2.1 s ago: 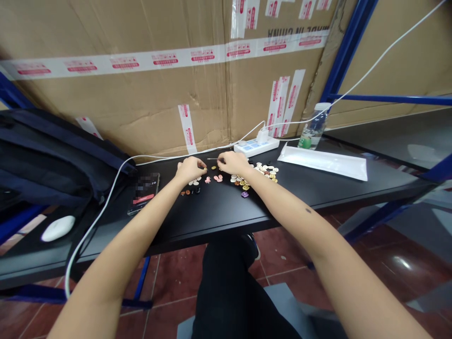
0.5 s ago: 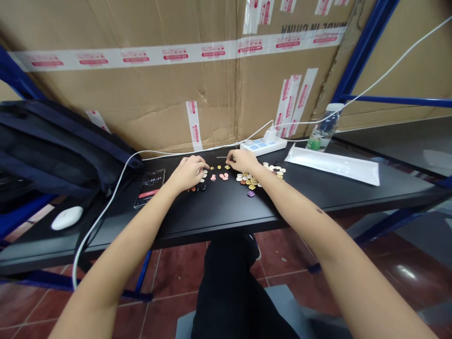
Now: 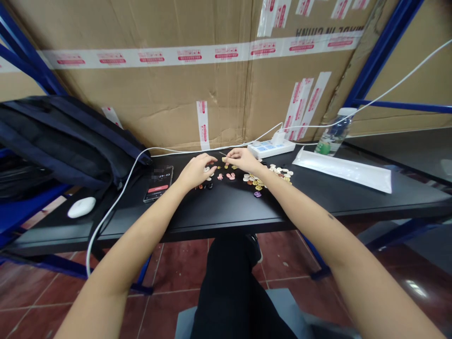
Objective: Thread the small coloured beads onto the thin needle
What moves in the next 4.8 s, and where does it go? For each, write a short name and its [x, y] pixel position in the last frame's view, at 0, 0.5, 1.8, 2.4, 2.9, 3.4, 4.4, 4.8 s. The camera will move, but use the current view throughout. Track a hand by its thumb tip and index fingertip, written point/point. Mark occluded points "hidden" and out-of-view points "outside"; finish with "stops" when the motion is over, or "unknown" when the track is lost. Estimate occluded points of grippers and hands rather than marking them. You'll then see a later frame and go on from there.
thin needle: [223, 154] [219, 159] stops
small yellow bead: [218, 168] [214, 166] [209, 164] stops

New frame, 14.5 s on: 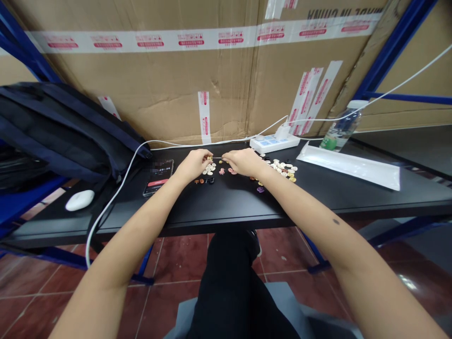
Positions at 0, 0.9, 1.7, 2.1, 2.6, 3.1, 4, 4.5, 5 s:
left hand: [211, 161]/[214, 157] [211, 162]/[214, 157] [211, 162]/[214, 158] [211, 161]/[214, 158] [211, 162]/[214, 158] [221, 165]/[224, 159] [221, 164]/[222, 158] [215, 162]/[220, 159] [217, 164]/[220, 160]
right hand: [227, 161]/[224, 160] [228, 159]/[224, 159] [229, 160]/[223, 160] [228, 160]/[223, 161] [227, 159]/[225, 160] [221, 156]/[223, 162] [222, 159]/[224, 162] [224, 170]/[226, 170] [230, 169]/[230, 170]

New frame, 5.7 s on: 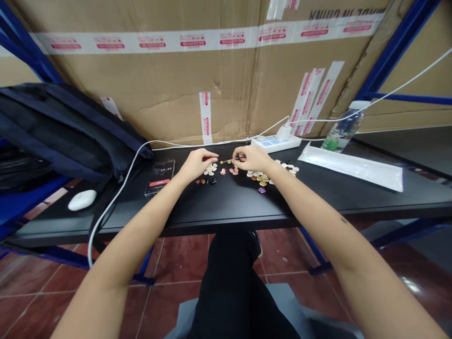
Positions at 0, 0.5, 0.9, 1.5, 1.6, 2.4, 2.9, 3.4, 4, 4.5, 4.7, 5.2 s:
thin needle: [227, 161] [218, 181] [216, 183] [213, 185] [213, 186] [224, 154] stops
left hand: [216, 160]/[219, 157] [211, 158]/[215, 159] [212, 158]/[215, 160] [212, 159]/[215, 160] [212, 159]/[215, 160] [215, 159]/[218, 159] [222, 162]/[222, 156] stops
right hand: [235, 162]/[234, 162] [218, 184]/[219, 181] [218, 183]/[216, 182] [222, 181]/[218, 181] [222, 181]/[218, 181] [228, 165]/[229, 164] [224, 160]/[226, 155] stops

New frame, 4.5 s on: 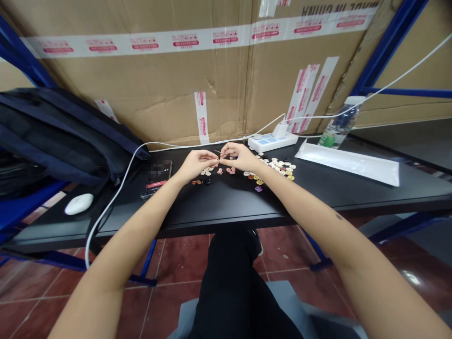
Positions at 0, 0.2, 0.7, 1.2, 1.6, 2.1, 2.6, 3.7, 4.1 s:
thin needle: [218, 153] [218, 153] [218, 152] [231, 161] [231, 162] [228, 153] [221, 151] stops
right hand: [218, 163]/[224, 157] [218, 163]/[224, 158] [219, 160]/[223, 158] [232, 165]/[233, 165] [232, 166]/[232, 167] [230, 158]/[231, 159] [223, 162]/[222, 160] [217, 162]/[218, 161] [217, 161]/[218, 160]

